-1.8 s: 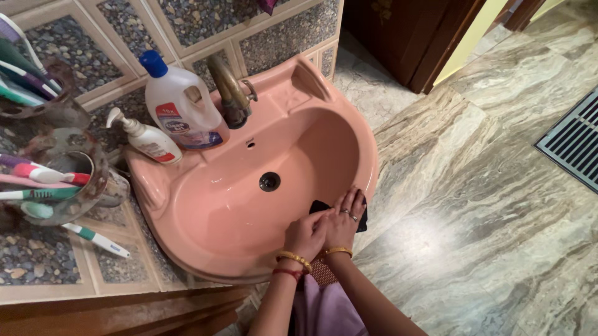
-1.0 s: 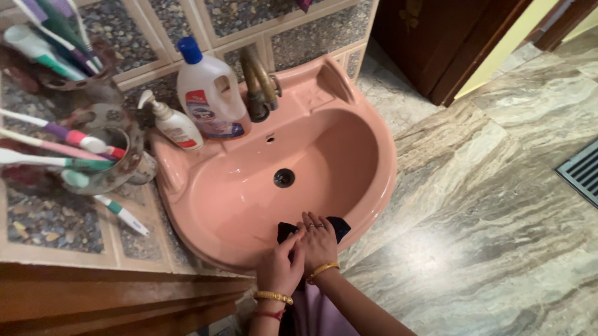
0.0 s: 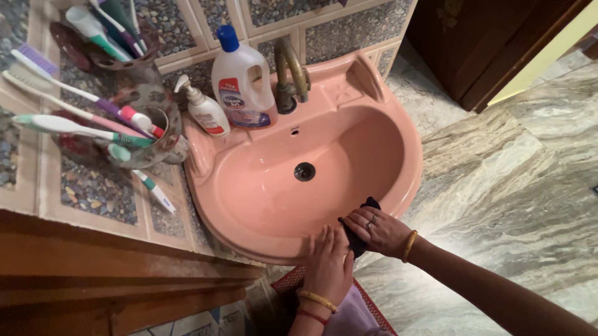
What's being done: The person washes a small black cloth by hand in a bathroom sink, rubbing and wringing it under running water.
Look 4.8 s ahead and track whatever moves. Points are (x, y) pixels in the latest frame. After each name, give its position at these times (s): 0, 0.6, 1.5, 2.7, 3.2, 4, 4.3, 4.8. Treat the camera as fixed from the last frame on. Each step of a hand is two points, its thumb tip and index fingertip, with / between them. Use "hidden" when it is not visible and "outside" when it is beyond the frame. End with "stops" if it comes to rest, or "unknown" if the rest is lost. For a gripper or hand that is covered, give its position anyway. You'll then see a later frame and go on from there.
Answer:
small black cloth: (358, 230) (339, 221) (358, 236) hidden (260, 233) (221, 240) (213, 231) (203, 220)
left hand: (352, 252)/(338, 227) (326, 238)/(317, 222) (347, 234)/(336, 219) (319, 230)/(297, 213) (297, 241)/(260, 236) (263, 222)/(237, 209) (252, 213)/(232, 201) (239, 204)/(224, 191)
right hand: (360, 246)/(345, 216) (319, 254)/(313, 232) (373, 246)/(354, 230) (299, 261)/(295, 234) (267, 252)/(266, 227) (256, 221)/(233, 210) (246, 214)/(229, 206) (240, 205)/(222, 196)

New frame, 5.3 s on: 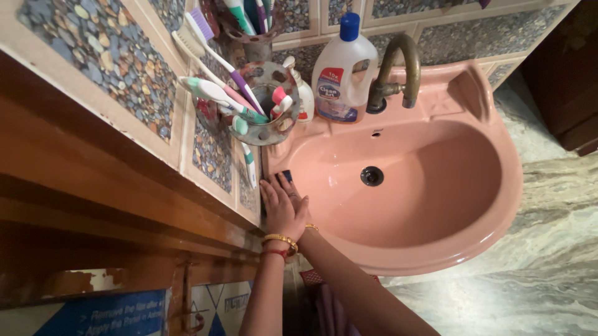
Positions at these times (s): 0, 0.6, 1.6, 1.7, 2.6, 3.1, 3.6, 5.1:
small black cloth: (285, 177) (276, 229) (315, 233) (291, 214) hidden hidden (320, 257) (447, 277)
left hand: (307, 200)/(271, 180) (322, 216)/(278, 223) (324, 243)/(299, 235) (316, 236)/(289, 226) (322, 235)/(284, 210) (325, 244)/(291, 216) (342, 262)/(309, 227) (491, 300)/(456, 253)
right hand: (304, 194)/(276, 177) (294, 239)/(284, 229) (322, 242)/(316, 228) (297, 221)/(288, 208) (319, 211)/(308, 198) (330, 222)/(302, 206) (315, 256)/(303, 237) (449, 291)/(432, 268)

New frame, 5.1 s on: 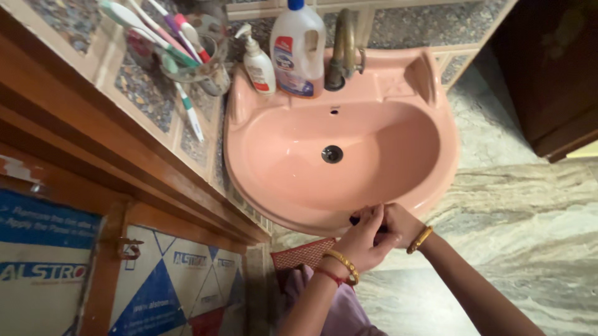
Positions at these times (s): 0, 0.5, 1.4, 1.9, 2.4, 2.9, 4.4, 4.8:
small black cloth: (368, 223) (402, 220) (336, 150) (343, 119) (344, 114) hidden hidden (342, 114)
metal tap handle: (361, 62) (361, 62) (361, 62) (364, 75) stops
left hand: (397, 240)/(379, 203) (403, 222)/(388, 213) (336, 147)/(338, 149) (344, 108)/(347, 118) (344, 102)/(345, 105) (347, 90)/(343, 95) (335, 98)/(343, 111) (343, 104)/(341, 89)
right hand: (370, 237)/(359, 218) (406, 221)/(389, 205) (358, 127)/(358, 115) (368, 53)/(365, 54) (346, 96)/(335, 94) (349, 104)/(336, 104) (356, 115)/(347, 119) (346, 100)/(328, 102)

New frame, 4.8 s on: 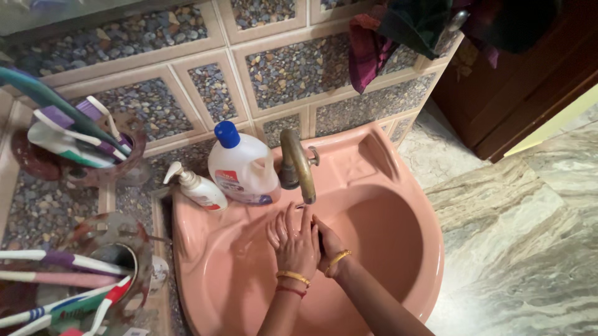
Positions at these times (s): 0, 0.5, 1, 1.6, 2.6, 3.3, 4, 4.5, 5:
small black cloth: (317, 235) hidden hidden (299, 258) (184, 307) (198, 280) (205, 262) (197, 275) (194, 295)
left hand: (316, 228)/(307, 210) (300, 207)/(307, 208) (302, 221)/(305, 227) (287, 259)/(284, 260) (184, 327)/(180, 320) (197, 298)/(180, 276) (187, 269)/(186, 259) (187, 278)/(168, 270) (202, 299)/(180, 297)
right hand: (314, 213)/(295, 221) (301, 209)/(293, 220) (306, 229)/(302, 232) (323, 240)/(317, 235) (212, 312)/(195, 294) (194, 301)/(189, 280) (177, 300)/(172, 284) (175, 307)/(169, 290) (196, 326)/(183, 305)

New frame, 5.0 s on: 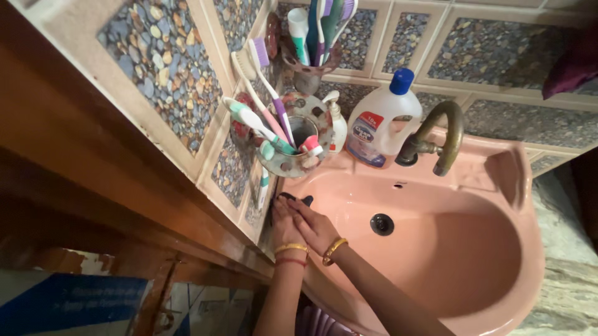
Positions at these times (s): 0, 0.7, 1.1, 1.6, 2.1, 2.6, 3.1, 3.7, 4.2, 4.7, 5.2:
small black cloth: (297, 200) (291, 226) (290, 236) (293, 246) (296, 226) (300, 195) (303, 191) (317, 175) (316, 177) (299, 183) (290, 204)
left hand: (296, 208)/(279, 198) (295, 228)/(285, 236) (299, 232)/(296, 239) (295, 245)/(303, 247) (292, 222)/(292, 222) (290, 190)/(282, 174) (296, 178)/(289, 173) (297, 184)/(293, 165) (303, 195)/(293, 179) (304, 206)/(292, 186) (301, 232)/(283, 204)
right hand: (297, 218)/(291, 199) (291, 244)/(284, 231) (293, 251)/(287, 238) (296, 262)/(290, 249) (298, 246)/(297, 226) (293, 203)/(299, 186) (303, 192)/(307, 189) (304, 197)/(296, 180) (306, 203)/(296, 181) (300, 213)/(292, 189) (301, 233)/(287, 215)

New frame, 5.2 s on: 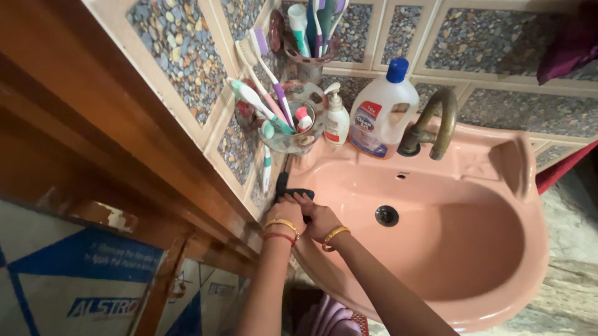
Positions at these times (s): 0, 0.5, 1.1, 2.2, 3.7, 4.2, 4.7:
small black cloth: (292, 192) (294, 210) (299, 238) (335, 291) (421, 328) (405, 262) (408, 215)
left hand: (303, 220)/(286, 193) (298, 235)/(286, 210) (313, 269)/(299, 238) (362, 319)/(350, 290) (412, 311)/(414, 303) (398, 248)/(397, 243) (396, 193)/(400, 199)
right hand: (302, 220)/(289, 202) (309, 239)/(293, 220) (327, 259)/(309, 244) (370, 293)/(354, 288) (425, 307)/(412, 298) (414, 254)/(404, 250) (436, 176)/(462, 161)

